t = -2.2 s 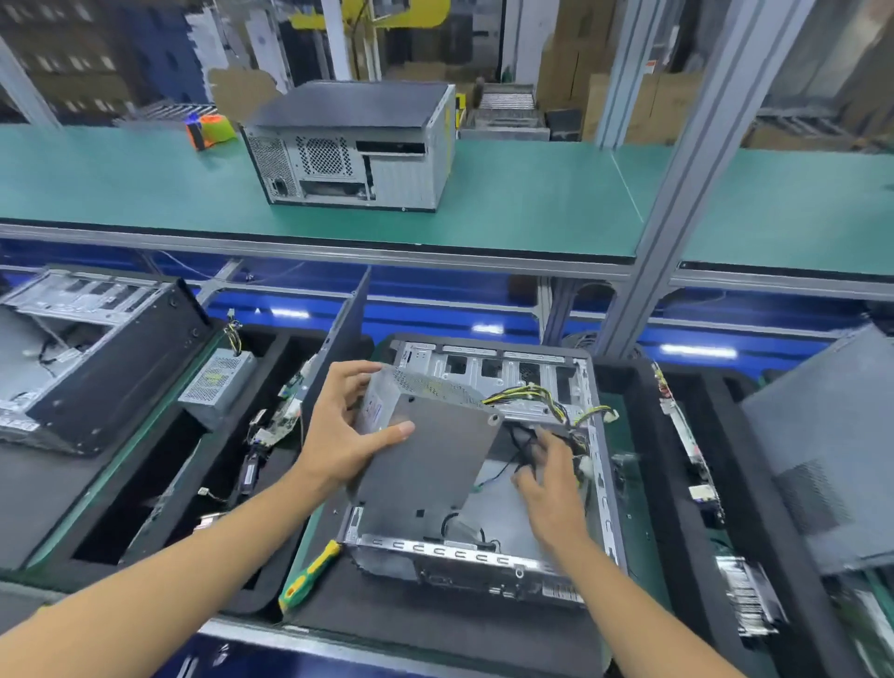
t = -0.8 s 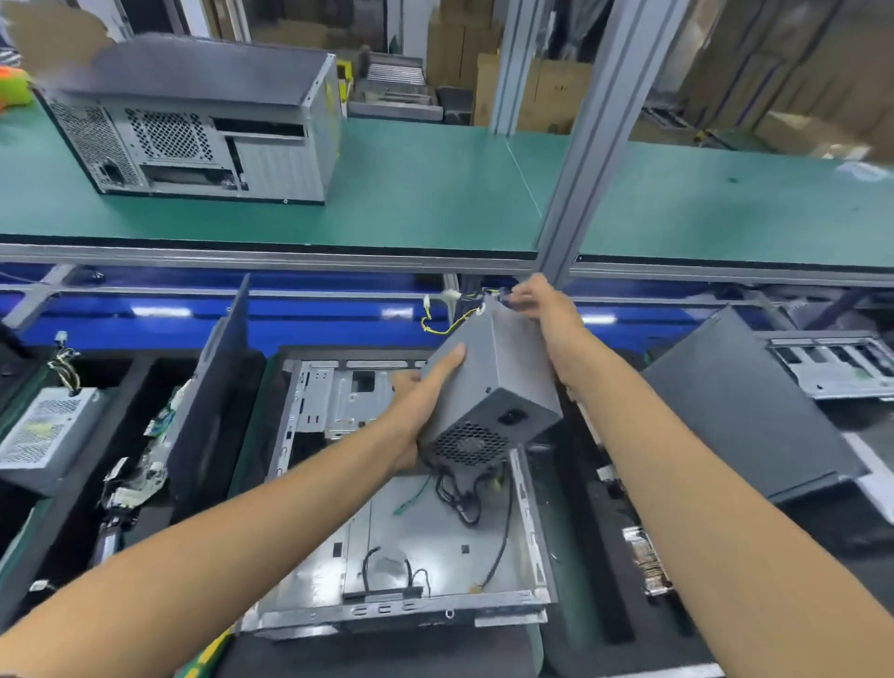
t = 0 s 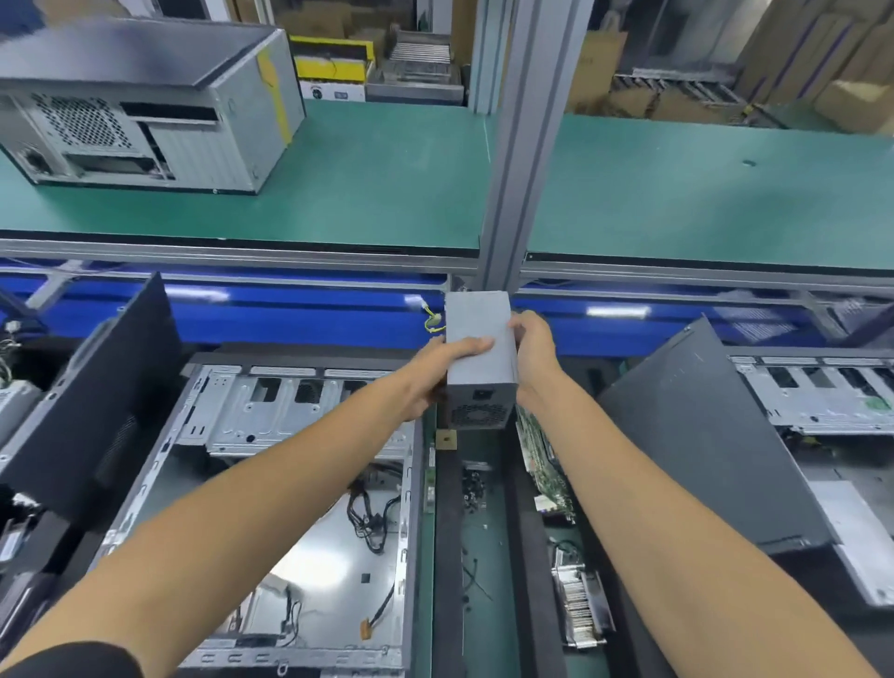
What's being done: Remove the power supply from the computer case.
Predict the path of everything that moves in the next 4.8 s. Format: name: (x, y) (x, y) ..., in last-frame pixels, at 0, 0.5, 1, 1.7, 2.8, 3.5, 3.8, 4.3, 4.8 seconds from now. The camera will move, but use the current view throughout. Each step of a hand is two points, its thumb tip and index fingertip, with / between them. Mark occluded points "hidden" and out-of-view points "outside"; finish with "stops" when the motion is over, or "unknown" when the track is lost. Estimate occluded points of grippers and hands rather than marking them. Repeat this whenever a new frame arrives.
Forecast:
gray metal power supply: (479, 358) (429, 327) (407, 358) (395, 360) (405, 360) (403, 359) (401, 359) (404, 358) (414, 361)
green motherboard: (542, 468) (542, 468) (542, 468) (542, 468) (542, 468) (542, 468) (542, 468) (542, 468) (598, 419)
clear packet of screws: (475, 486) (475, 486) (475, 486) hidden (472, 558) (479, 592) stops
left hand: (499, 345)/(475, 344) (478, 313)/(422, 242) (446, 336)/(424, 274) (425, 339)/(407, 279) (442, 341)/(421, 285) (444, 339)/(417, 288) (433, 338)/(409, 288) (439, 339)/(414, 289) (452, 333)/(423, 290)
right hand: (504, 326)/(490, 331) (498, 283)/(450, 285) (472, 402)/(462, 387) (474, 469)/(472, 434) (488, 567)/(474, 535) (486, 504)/(475, 481) (486, 499)/(490, 474) (478, 495)/(478, 462) (557, 446)/(557, 418)

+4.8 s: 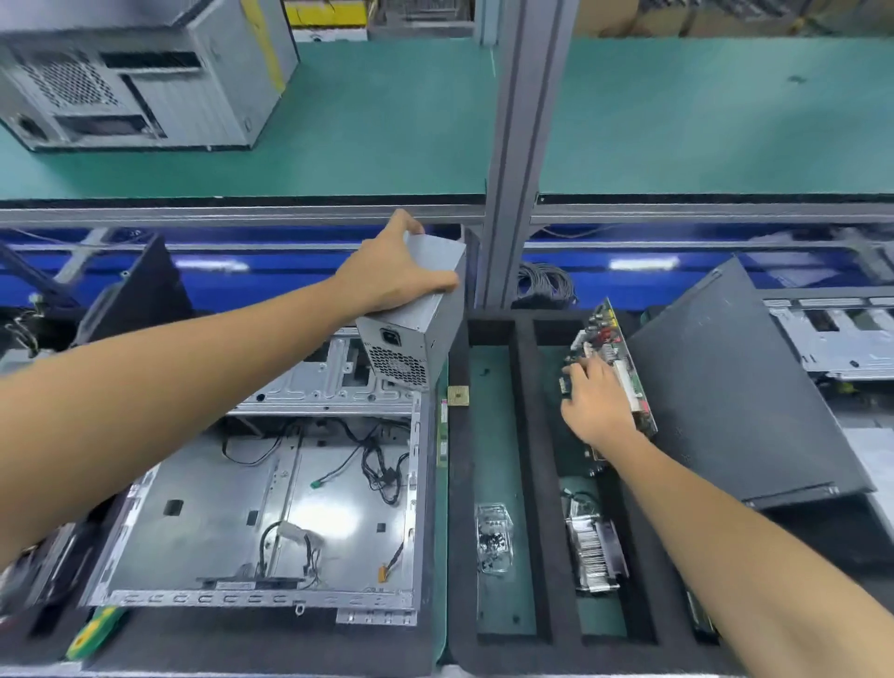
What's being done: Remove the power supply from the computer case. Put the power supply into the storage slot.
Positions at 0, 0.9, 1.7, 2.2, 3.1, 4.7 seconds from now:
gray metal power supply: (415, 313) (515, 385) (503, 403) stops
open computer case: (279, 478) (279, 478) (279, 478) (279, 478) (288, 469) (318, 445)
green motherboard: (615, 370) (612, 389) stops
left hand: (454, 282)/(422, 238) (553, 375)/(512, 338) (527, 393)/(486, 357) (419, 392)/(433, 383) (181, 453)/(191, 404) (159, 534)/(164, 543)
right hand: (570, 399)/(571, 371) (554, 427)/(543, 398) (526, 439)/(528, 429) (429, 395)/(443, 381) (427, 435)/(445, 411) (419, 420)/(433, 407)

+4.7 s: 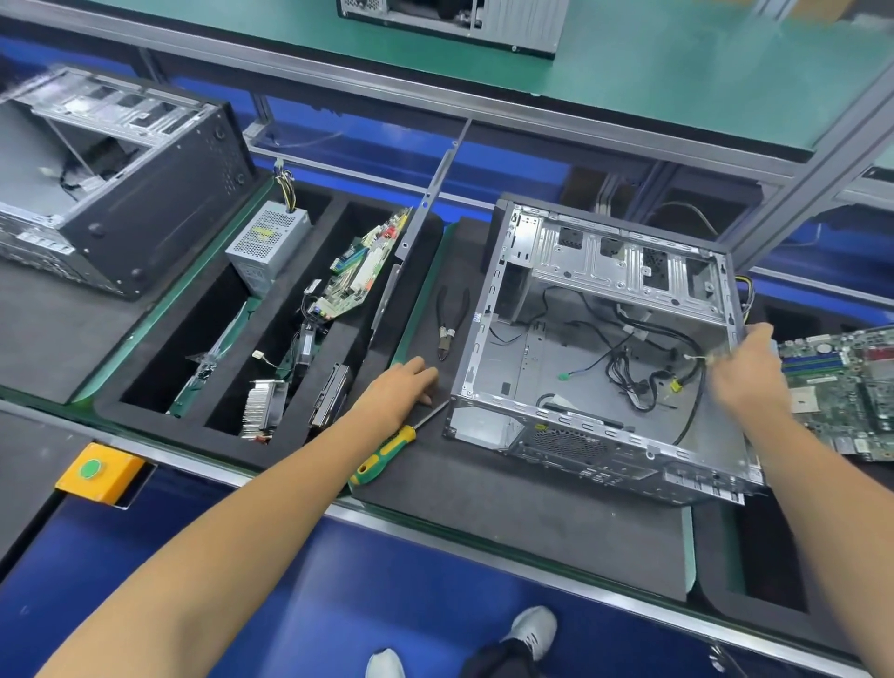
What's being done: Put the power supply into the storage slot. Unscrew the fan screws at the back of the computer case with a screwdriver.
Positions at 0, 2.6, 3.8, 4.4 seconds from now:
open computer case: (608, 352) (590, 337) (610, 357) (600, 359)
green and yellow screwdriver: (388, 450) (388, 450) (388, 450) (409, 452)
left hand: (420, 396)/(428, 405) (769, 509)/(786, 524) (446, 462)/(453, 443) (422, 445)/(416, 435)
right hand: (726, 353)/(742, 344) (763, 524)/(733, 498) (606, 413)/(602, 406) (604, 435)/(590, 403)

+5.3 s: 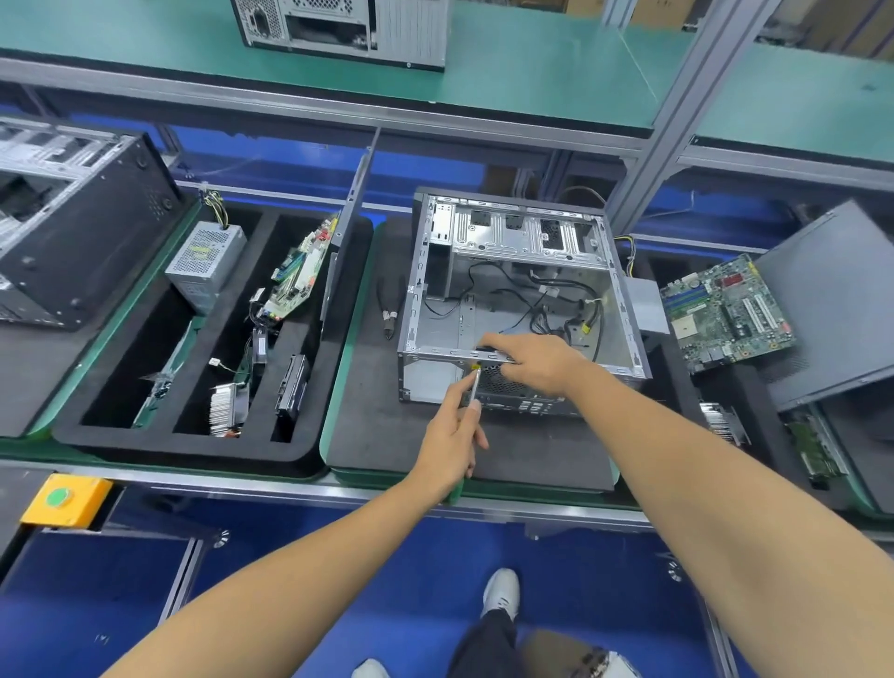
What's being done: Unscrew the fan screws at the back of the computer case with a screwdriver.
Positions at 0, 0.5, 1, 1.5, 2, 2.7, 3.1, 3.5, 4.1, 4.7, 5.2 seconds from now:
green and yellow screwdriver: (464, 440) (468, 442) (474, 450) (473, 445) (481, 450) (477, 444) (474, 442) (470, 442) (471, 439) (471, 444) (463, 447)
left hand: (474, 399)/(477, 370) (476, 396)/(480, 373) (501, 405)/(474, 406) (488, 395)/(477, 408) (480, 396)/(487, 407) (484, 377)/(480, 397) (482, 379)/(486, 394) (483, 381)/(487, 400) (486, 384)/(488, 400) (485, 381)/(490, 393) (487, 385)/(476, 379)
right hand: (505, 368)/(479, 349) (504, 366)/(478, 350) (503, 368)/(477, 349) (504, 367)/(478, 347) (505, 366)/(478, 347) (504, 366)/(480, 347) (500, 366)/(484, 339) (504, 393)/(528, 379) (470, 443)/(453, 453) stops

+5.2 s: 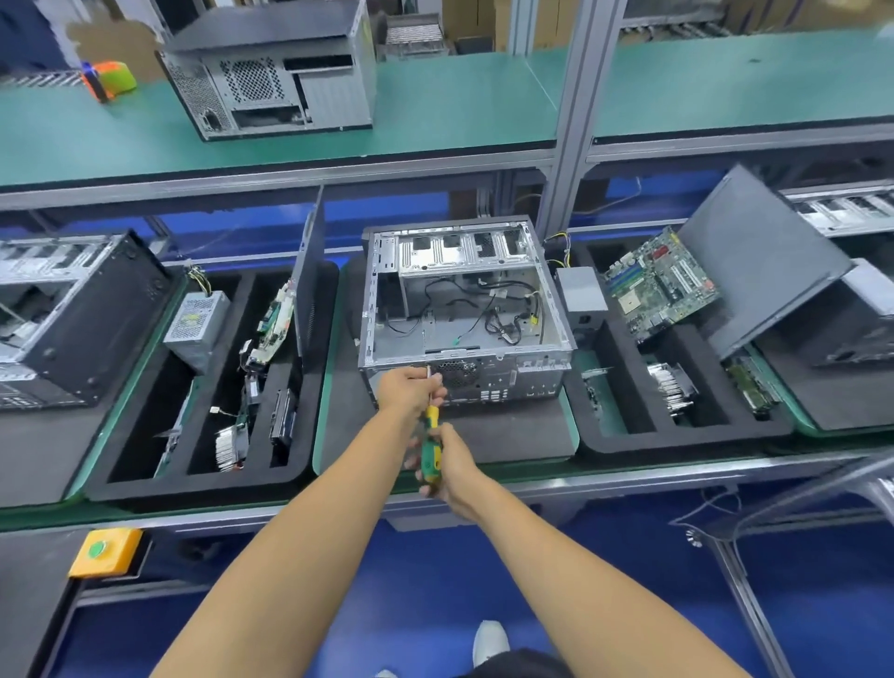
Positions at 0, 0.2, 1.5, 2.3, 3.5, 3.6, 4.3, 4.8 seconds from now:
green and yellow screwdriver: (432, 440) (436, 437) (437, 436) (443, 438) (437, 438) (434, 439) (450, 450) (539, 461)
left hand: (439, 382)/(430, 379) (438, 383)/(432, 379) (438, 386)/(430, 382) (443, 388)/(433, 380) (427, 373)/(436, 373) (431, 368)/(439, 373) (421, 377)/(436, 382) (521, 425)/(522, 438)
right hand: (433, 433)/(414, 447) (435, 436)/(416, 446) (438, 425)/(415, 443) (439, 430)/(425, 442) (432, 430)/(420, 434) (424, 431)/(421, 436) (444, 444)/(439, 451) (532, 457)/(527, 461)

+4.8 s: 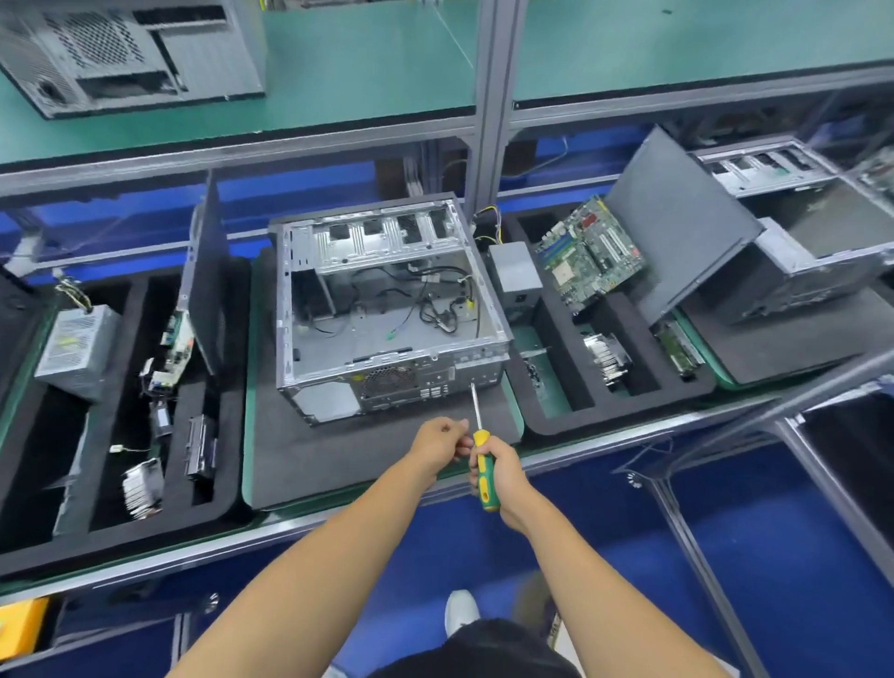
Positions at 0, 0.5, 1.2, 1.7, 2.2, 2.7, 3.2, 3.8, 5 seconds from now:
green and yellow screwdriver: (485, 461) (548, 445) (438, 453) (425, 443) (424, 444) (431, 447) (440, 439) stops
left hand: (465, 423)/(467, 436) (510, 365)/(514, 388) (429, 414)/(434, 408) (418, 390)/(419, 379) (417, 389)/(420, 375) (421, 389)/(424, 375) (432, 385)/(424, 402) (412, 384)/(436, 388) (417, 381)/(426, 375)
right hand: (477, 457)/(473, 464) (539, 440)/(538, 445) (457, 390)/(468, 368) (424, 361)/(408, 350) stops

